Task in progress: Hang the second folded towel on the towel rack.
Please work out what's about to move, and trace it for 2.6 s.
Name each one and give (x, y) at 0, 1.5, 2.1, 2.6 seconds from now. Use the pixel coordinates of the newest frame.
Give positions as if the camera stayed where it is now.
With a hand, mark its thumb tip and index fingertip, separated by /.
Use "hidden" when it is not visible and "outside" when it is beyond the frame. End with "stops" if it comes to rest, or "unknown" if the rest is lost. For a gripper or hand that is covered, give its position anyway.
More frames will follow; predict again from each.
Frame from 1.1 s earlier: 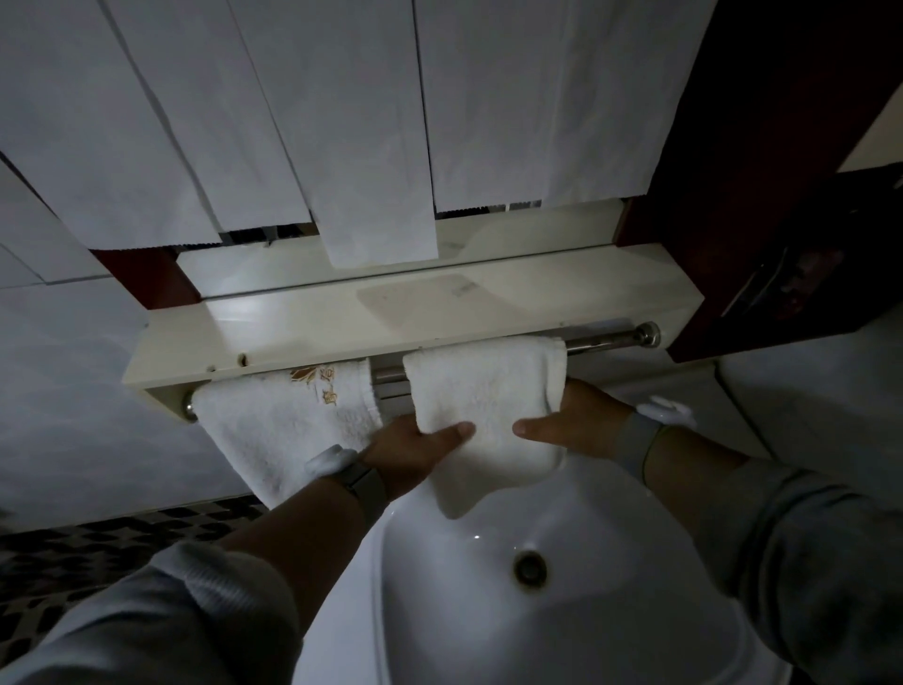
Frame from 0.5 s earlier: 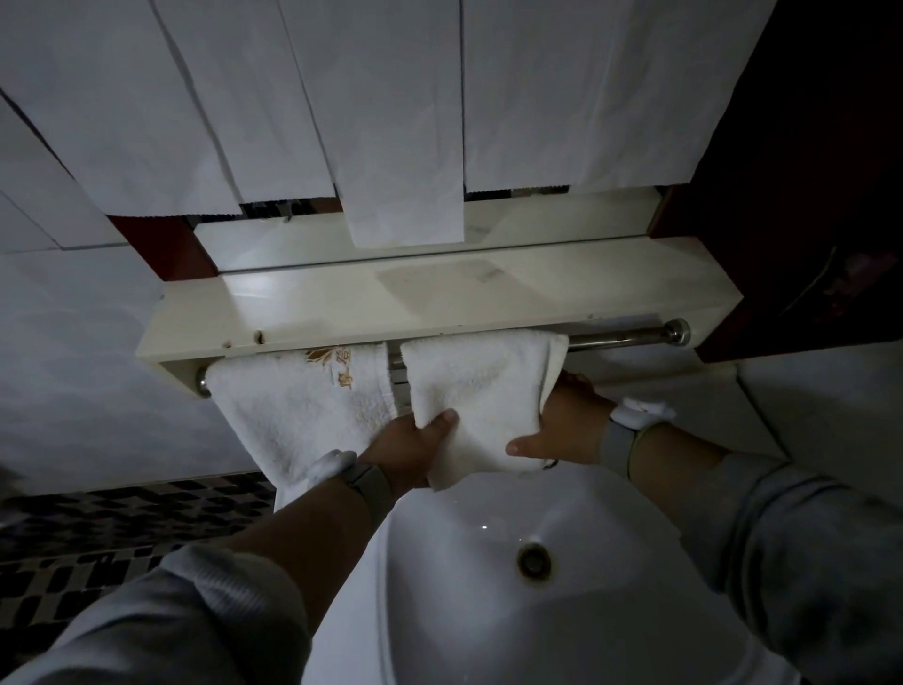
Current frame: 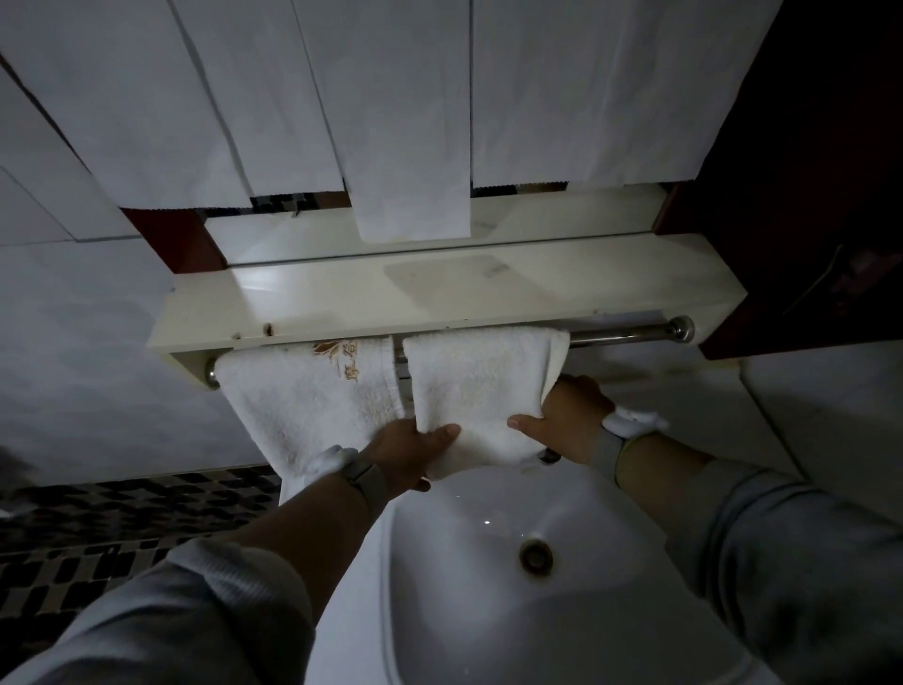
plain white folded towel: (483, 393) (462, 420) stops
white towel with gold embroidery: (310, 403) (330, 407) stops
left hand: (457, 425)/(442, 431) (289, 375)/(293, 385) (254, 367)/(272, 396) (260, 373)/(271, 393)
right hand: (505, 415)/(531, 400) (404, 373)/(396, 311) (396, 377)/(399, 322) (371, 385)/(367, 333)

